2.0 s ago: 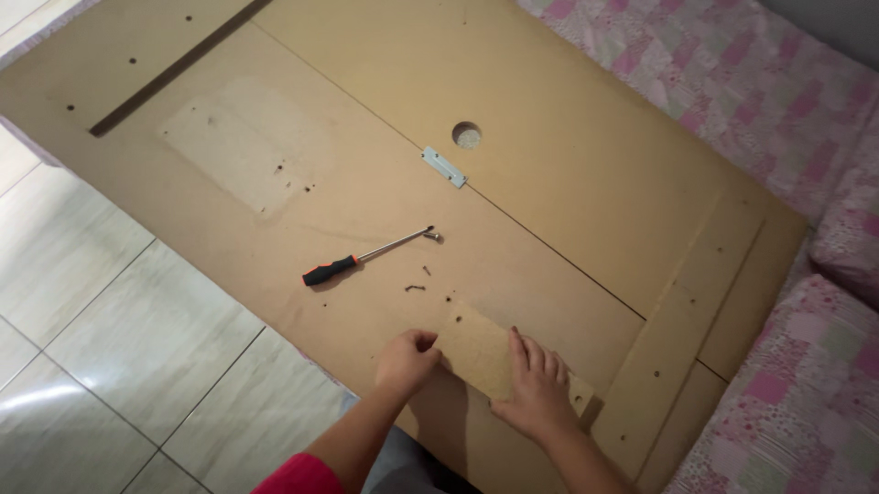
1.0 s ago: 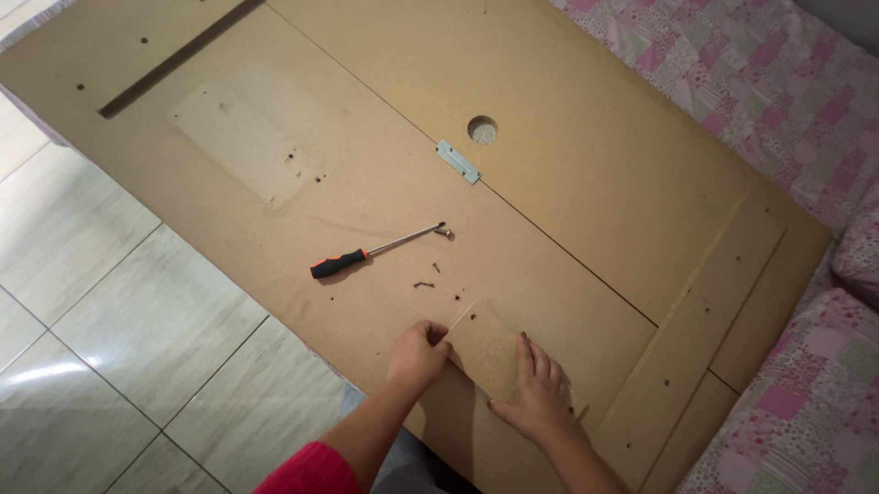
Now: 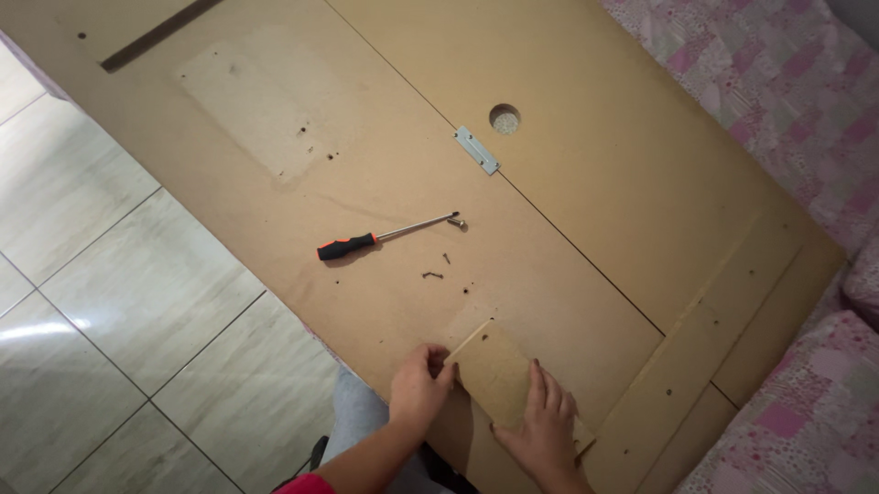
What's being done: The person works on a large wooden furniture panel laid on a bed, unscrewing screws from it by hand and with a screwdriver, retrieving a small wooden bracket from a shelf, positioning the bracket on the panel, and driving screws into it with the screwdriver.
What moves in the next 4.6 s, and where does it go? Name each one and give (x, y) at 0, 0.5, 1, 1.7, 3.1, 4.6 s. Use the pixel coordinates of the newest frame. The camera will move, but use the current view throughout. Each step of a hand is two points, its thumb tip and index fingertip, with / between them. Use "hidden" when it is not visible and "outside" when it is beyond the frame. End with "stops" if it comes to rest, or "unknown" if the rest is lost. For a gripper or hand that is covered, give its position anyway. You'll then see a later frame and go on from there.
small wooden bracket block: (514, 388) (512, 360) (511, 362) (513, 363) (510, 372) (505, 373)
black and orange screwdriver: (378, 239) (378, 239) (378, 239) (378, 239) (430, 335) hidden
left hand: (450, 364)/(440, 353) (449, 335)/(442, 332) (448, 336)/(441, 332) (449, 344)/(450, 322) (428, 332)/(411, 298) (462, 375)/(487, 352)
right hand: (496, 427)/(537, 357) (496, 398)/(535, 326) (495, 401)/(532, 327) (493, 402)/(530, 328) (444, 347)/(443, 331) (446, 352)/(446, 326)

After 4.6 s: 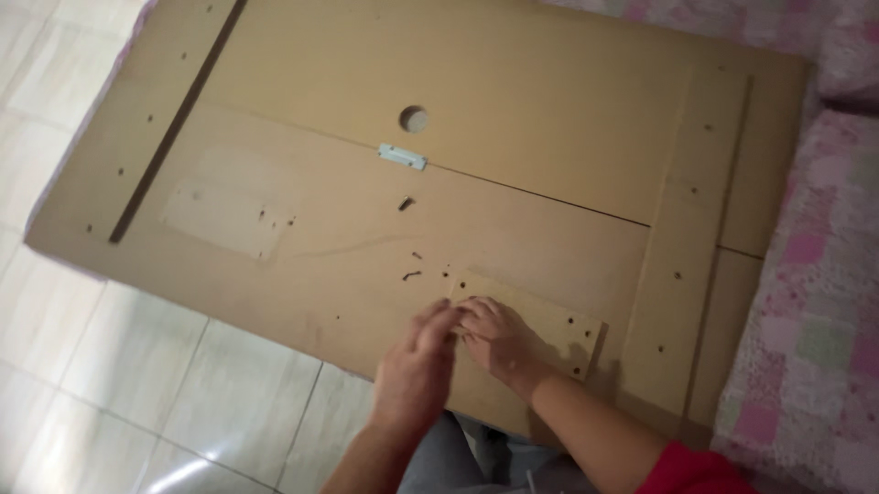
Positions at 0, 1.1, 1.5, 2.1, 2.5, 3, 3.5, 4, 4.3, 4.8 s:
small wooden bracket block: (525, 327) (514, 305) (509, 305) (515, 310) (516, 313) (508, 315) stops
black and orange screwdriver: hidden (425, 293) hidden hidden hidden (411, 322) (427, 313) (427, 311) (427, 310) hidden
left hand: (452, 340)/(462, 311) (433, 290)/(428, 249) (433, 294)/(430, 279) (427, 317)/(429, 307) (433, 336)/(429, 326) (417, 313)/(399, 331) (409, 321)/(404, 313) (441, 334)/(436, 316) (430, 303)/(406, 301) (431, 331)/(423, 320)
right hand: (465, 333)/(453, 311) (558, 347)/(573, 309) (547, 354)/(571, 311) (468, 327)/(468, 283) (471, 329)/(470, 288) (469, 328)/(468, 287) stops

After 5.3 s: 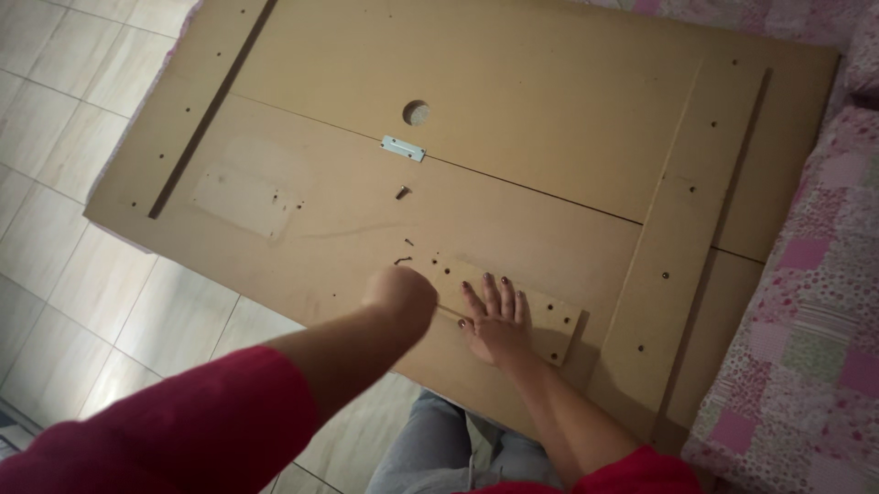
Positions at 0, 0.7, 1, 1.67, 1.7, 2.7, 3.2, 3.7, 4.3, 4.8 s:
black and orange screwdriver: hidden hidden hidden hidden hidden (409, 306) (421, 304) (390, 309) (352, 315) (361, 322)
left hand: (408, 315)/(405, 311) (416, 321)/(416, 314) (422, 301)/(412, 293) (419, 311)/(410, 303) (420, 306)/(408, 299) (397, 312)/(392, 324) (400, 334)/(392, 329) (405, 331)/(406, 331) (355, 320)/(352, 319) (360, 330)/(362, 327)
right hand: (461, 322)/(466, 282) (460, 322)/(465, 280) (460, 319)/(465, 278) (460, 321)/(465, 281) (460, 321)/(465, 281) (463, 322)/(467, 284) (462, 322)/(466, 283) (464, 326)/(469, 286) (468, 304)/(480, 279) (434, 243)/(437, 241)

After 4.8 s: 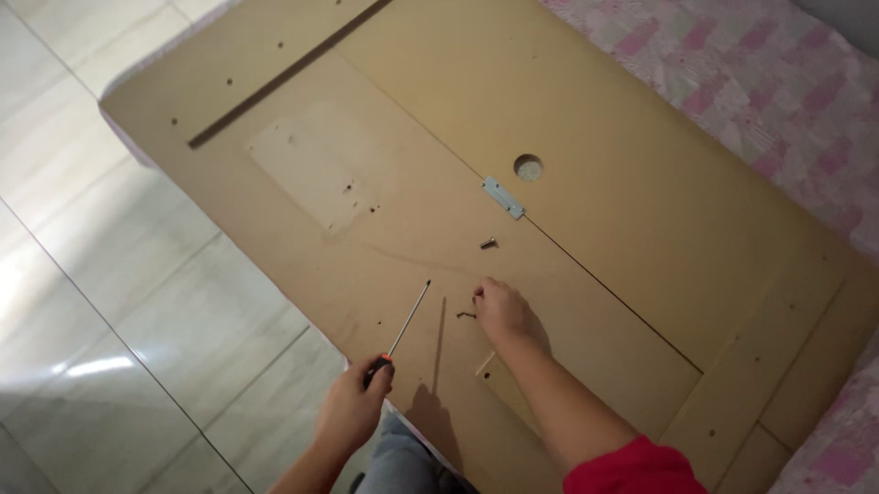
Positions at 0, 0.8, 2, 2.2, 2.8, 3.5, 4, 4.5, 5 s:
black and orange screwdriver: (387, 357) (415, 350) (466, 381) (475, 376) (475, 370) (444, 371) (426, 363) (397, 309) (440, 287)
small dark screw: (475, 295) (522, 343) (501, 341) (499, 340) (494, 338) (473, 357) (492, 339) (512, 320) (513, 336)
left hand: (387, 368)/(382, 360) (417, 362)/(415, 356) (456, 399)/(450, 383) (466, 392)/(459, 380) (467, 385)/(456, 377) (436, 385)/(430, 374) (419, 376)/(418, 364) (393, 331)/(385, 308) (452, 321)/(451, 310)
right hand: (477, 294)/(480, 293) (530, 345)/(529, 341) (498, 343)/(502, 337) (494, 340)/(497, 335) (493, 343)/(495, 335) (495, 341)/(501, 337) (505, 335)/(512, 332) (525, 322)/(520, 322) (523, 336)/(522, 339)

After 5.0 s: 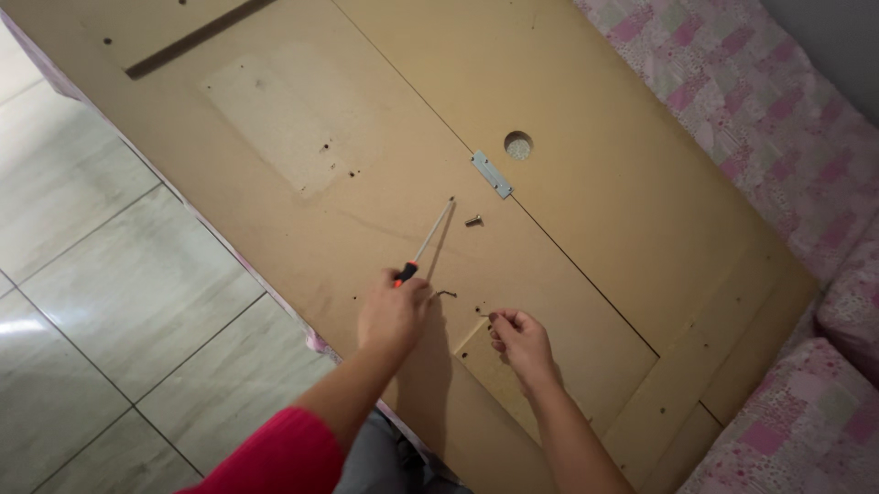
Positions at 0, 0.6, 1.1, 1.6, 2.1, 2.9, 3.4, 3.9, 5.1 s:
black and orange screwdriver: (415, 262) (407, 272) (375, 294) (455, 310) (492, 330) (501, 323) (501, 322) (514, 335) (475, 312)
small dark screw: (485, 316) (495, 332) (485, 327) (480, 325) (477, 326) (479, 324) (482, 325) hidden (482, 319)
left hand: (426, 298)/(425, 287) (412, 304)/(413, 286) (369, 319)/(358, 295) (458, 319)/(439, 289) (499, 336)/(489, 309) (510, 330)/(502, 304) (508, 329)/(501, 302) (517, 344)/(515, 324) (456, 305)/(455, 297)
right hand: (495, 316)/(493, 319) (504, 333)/(508, 332) (488, 331)/(495, 327) (478, 325)/(480, 319) (472, 322)/(476, 319) (471, 324)/(473, 317) (470, 323)/(472, 316) (478, 324)/(476, 311) (445, 390)/(477, 350)

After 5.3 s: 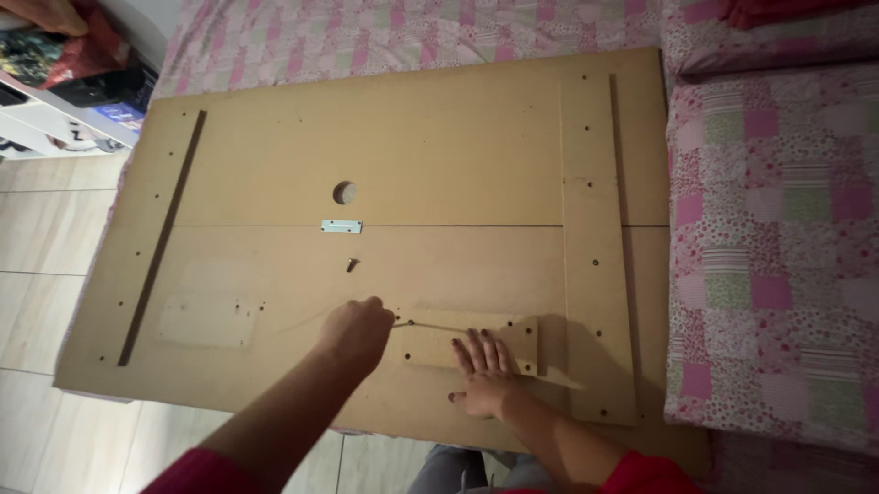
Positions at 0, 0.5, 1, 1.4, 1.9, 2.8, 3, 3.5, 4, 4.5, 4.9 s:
left hand: (376, 338)/(378, 332) (369, 341)/(372, 337) (372, 339)/(361, 341) (382, 326)/(381, 317) (378, 335)/(377, 334) (378, 348)/(378, 346) (386, 369)/(383, 361) (370, 379)/(370, 376) (391, 350)/(381, 341) (379, 362)/(382, 357) (383, 328)/(370, 333)
right hand: (452, 395)/(460, 339) (450, 403)/(457, 339) (448, 406)/(457, 343) (448, 406)/(455, 342) (446, 393)/(458, 334) (444, 376)/(460, 309) stops

